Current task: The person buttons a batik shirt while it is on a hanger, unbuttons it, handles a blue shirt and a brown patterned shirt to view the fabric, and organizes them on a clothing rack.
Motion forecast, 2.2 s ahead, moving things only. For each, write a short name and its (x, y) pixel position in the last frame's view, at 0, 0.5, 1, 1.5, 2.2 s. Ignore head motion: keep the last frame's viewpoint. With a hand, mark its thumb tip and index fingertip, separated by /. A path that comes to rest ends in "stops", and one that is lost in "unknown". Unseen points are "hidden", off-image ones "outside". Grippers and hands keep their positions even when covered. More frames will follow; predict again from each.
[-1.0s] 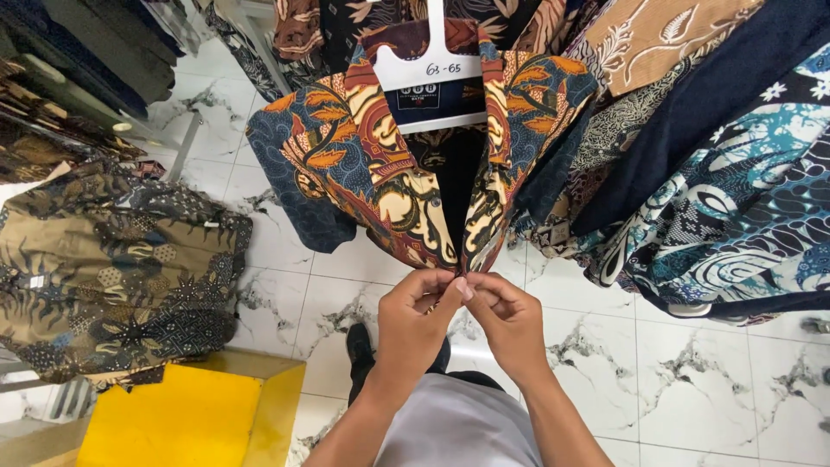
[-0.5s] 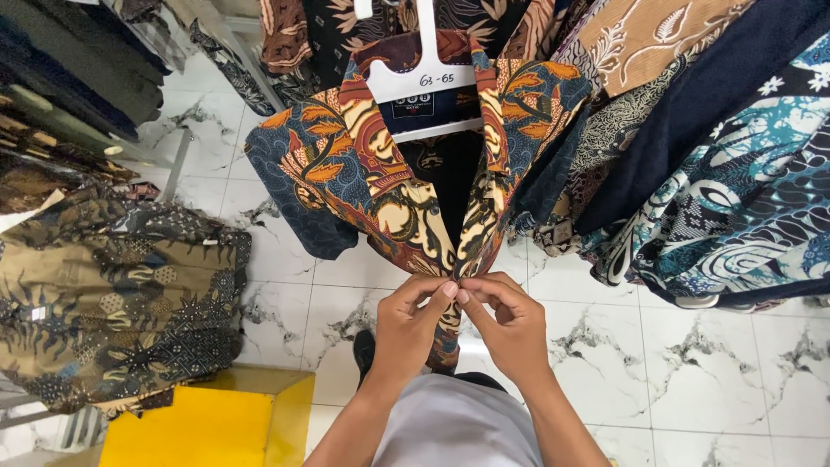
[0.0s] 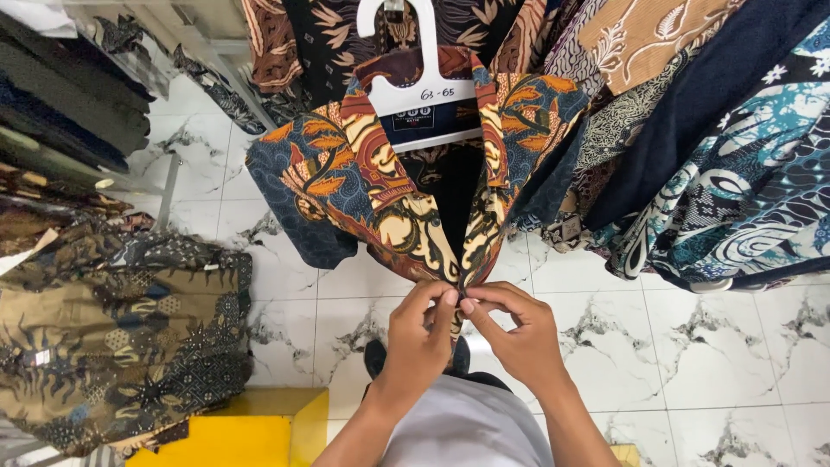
blue and orange batik shirt on white hanger: (415, 192) (410, 185) (405, 190) (406, 189) (437, 182)
left hand: (451, 295)/(458, 303) (442, 284)/(446, 294) (437, 287)/(444, 297) (442, 284)/(447, 292) (421, 206)/(418, 197)
right hand: (465, 307)/(464, 297) (460, 296)/(456, 290) (463, 288)/(456, 279) (484, 244)/(480, 256) (496, 267)/(489, 280)

